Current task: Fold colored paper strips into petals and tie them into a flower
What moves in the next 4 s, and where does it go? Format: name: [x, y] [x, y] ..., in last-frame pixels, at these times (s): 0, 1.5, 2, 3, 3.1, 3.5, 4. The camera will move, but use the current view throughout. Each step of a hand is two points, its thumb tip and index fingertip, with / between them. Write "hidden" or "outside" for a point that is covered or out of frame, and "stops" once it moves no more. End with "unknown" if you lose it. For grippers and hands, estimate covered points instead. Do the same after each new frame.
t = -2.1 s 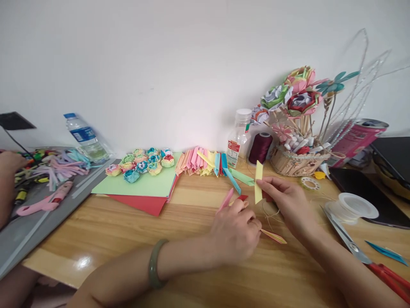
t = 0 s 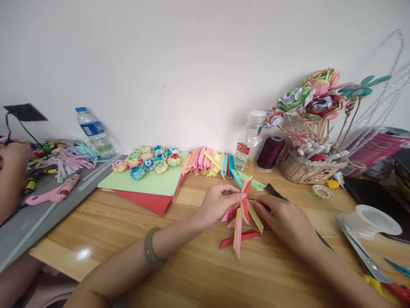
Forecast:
yellow folded paper strip: [255, 218] [260, 224] [260, 224] [259, 213] [260, 216] [259, 212] [257, 200]
red and orange nested paper petal: [245, 197] [250, 214] [253, 216] [224, 188] [222, 190] [227, 189] [227, 189]
pink and yellow nested paper petal: [238, 233] [238, 233] [238, 233] [238, 233] [238, 233] [240, 231] [240, 218]
left hand: [250, 194]/[246, 198] [260, 211]/[255, 211] [262, 216]/[256, 213] [224, 189]/[223, 189] [222, 188]/[221, 189] [244, 211]/[231, 219] [240, 216]/[235, 222]
right hand: [253, 202]/[254, 209] [261, 200]/[261, 196] [264, 200]/[271, 201] [260, 209]/[266, 218] [261, 210]/[267, 219] [258, 208]/[264, 217] [258, 197]/[256, 203]

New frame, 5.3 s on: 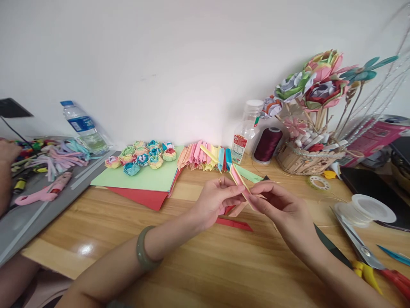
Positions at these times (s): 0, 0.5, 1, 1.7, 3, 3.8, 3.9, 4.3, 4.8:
yellow folded paper strip: hidden hidden hidden [251, 183] [263, 214] stops
pink and yellow nested paper petal: [242, 186] [245, 190] [247, 190] [221, 164] [221, 171] [237, 182] [236, 182] [241, 185] [241, 187]
peach folded paper strip: [238, 210] [238, 210] [238, 210] [238, 210] [250, 186] [254, 168] [254, 167] [248, 182] [248, 182]
left hand: [246, 187]/[236, 192] [254, 192]/[237, 192] [254, 192]/[239, 193] [225, 163]/[221, 163] [227, 170]/[220, 173] [244, 184]/[229, 186] [244, 182]/[230, 184] [246, 183]/[234, 186] [246, 183]/[234, 187]
right hand: [250, 198]/[251, 196] [251, 199]/[250, 194] [252, 199]/[252, 194] [259, 191]/[257, 188] [253, 189]/[259, 196] [254, 182]/[261, 187] [255, 181]/[261, 187] [247, 191]/[253, 195] [245, 192]/[251, 196]

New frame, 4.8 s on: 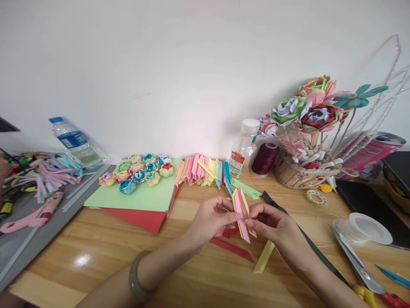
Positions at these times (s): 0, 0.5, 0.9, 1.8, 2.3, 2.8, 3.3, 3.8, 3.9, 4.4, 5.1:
yellow folded paper strip: [264, 257] [264, 257] [264, 257] [259, 259] [252, 213] [242, 218] [245, 238] [254, 267] stops
pink and yellow nested paper petal: [240, 216] [236, 215] [224, 207] [228, 206] [220, 212] [201, 226] stops
peach folded paper strip: [247, 210] [243, 214] [243, 219] [242, 229] [242, 229] [242, 229] [242, 229] [240, 229] [239, 229] [234, 224] [251, 212]
left hand: [245, 213]/[233, 212] [239, 208]/[229, 209] [227, 202]/[219, 202] [235, 205]/[223, 204] [215, 215]/[210, 217] [244, 218]/[242, 214] [220, 190]/[217, 192] [211, 190]/[211, 191] [211, 192]/[211, 192] [218, 204]/[215, 208] [225, 207]/[225, 204]
right hand: [245, 219]/[250, 221] [245, 218]/[250, 222] [251, 213]/[250, 213] [269, 245]/[267, 253] [261, 215]/[256, 212] [249, 219]/[245, 229] [257, 240]/[258, 251] [250, 231]/[254, 243] [248, 229]/[248, 236] [243, 233]/[241, 234] [252, 212]/[246, 204]

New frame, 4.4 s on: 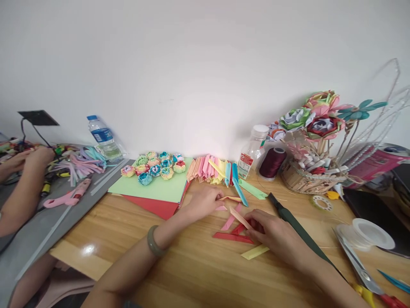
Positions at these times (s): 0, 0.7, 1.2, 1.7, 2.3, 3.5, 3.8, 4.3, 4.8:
red and orange nested paper petal: [229, 198] [234, 196] [245, 211] [243, 211] [248, 207] [249, 208] [250, 206] [247, 205] [243, 204]
peach folded paper strip: [241, 219] [258, 209] [255, 206] stops
left hand: [227, 200]/[223, 204] [234, 202]/[233, 200] [246, 221]/[248, 223] [247, 216]/[247, 218] [243, 205]/[242, 199] [239, 209]/[251, 205] [241, 206]/[245, 193] [254, 218]/[247, 201] [245, 213]/[246, 191]
right hand: [249, 227]/[247, 228] [258, 209]/[253, 202] [250, 224]/[243, 205] [257, 222]/[245, 211] [259, 226]/[252, 212] [256, 224]/[250, 214] [256, 220]/[252, 211] [253, 221]/[249, 212] [252, 219]/[242, 208]

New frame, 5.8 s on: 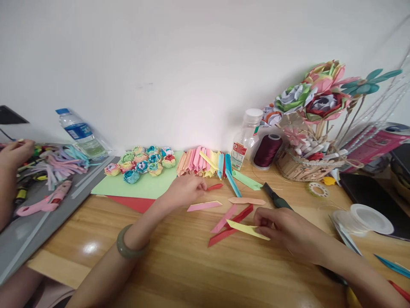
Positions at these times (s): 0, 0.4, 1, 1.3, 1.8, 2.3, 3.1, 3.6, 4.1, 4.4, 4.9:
yellow folded paper strip: [248, 229] [245, 230] [248, 211] [239, 208] [238, 210] [217, 188] [190, 185] [196, 188] stops
red and orange nested paper petal: [215, 187] [213, 187] [213, 196] stops
peach folded paper strip: [247, 201] [247, 201] [247, 201] [247, 201] [247, 201] [247, 201] [229, 203] [235, 201] [244, 201] [242, 204] [232, 175]
red folded paper strip: [240, 216] [240, 216] [240, 216] [240, 216] [240, 216] [240, 216] [240, 216] [233, 221] [250, 230] stops
left hand: [205, 190]/[206, 193] [206, 190]/[209, 189] [213, 185]/[214, 187] [244, 210]/[242, 208] [245, 208]/[245, 206] [220, 183]/[222, 184] [196, 179]/[202, 177] [201, 184]/[206, 183] stops
right hand: [261, 228]/[262, 233] [257, 226]/[259, 235] [250, 212]/[252, 218] [242, 212]/[245, 218] [239, 209]/[238, 215] [239, 213]/[238, 221] [226, 206]/[221, 209] [245, 216]/[240, 221] [253, 199]/[249, 201] [253, 200]/[252, 205] [228, 178]/[232, 176]

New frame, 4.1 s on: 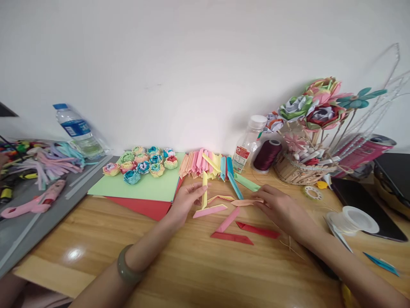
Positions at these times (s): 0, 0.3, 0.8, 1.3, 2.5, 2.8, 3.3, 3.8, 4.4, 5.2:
yellow folded paper strip: [205, 190] [205, 189] [207, 189] [208, 190] [209, 192] [211, 195] [212, 194] [205, 191] [212, 201] [211, 199]
peach folded paper strip: [247, 203] [245, 206] [239, 177] [220, 180] [227, 182] [214, 194] [214, 196] [208, 190] [215, 202] [213, 199]
pink folded paper strip: [228, 220] [228, 220] [228, 220] [228, 220] [228, 220] [228, 220] [228, 220] [226, 223] [218, 201] [213, 198]
left hand: [208, 186]/[211, 184] [209, 186]/[211, 183] [210, 187]/[212, 183] [210, 188]/[214, 187] [211, 189]/[215, 188] [211, 191]/[216, 192] [214, 194]/[217, 194] [208, 187]/[211, 187] [216, 196]/[222, 197] [216, 198]/[221, 197]
right hand: [256, 200]/[252, 203] [256, 201]/[255, 207] [236, 180]/[239, 178] [221, 180]/[222, 180] [228, 184]/[224, 180] [216, 198]/[209, 195] [216, 198]/[211, 196] [230, 219]/[228, 222] [227, 200]/[215, 200] [218, 197]/[215, 197]

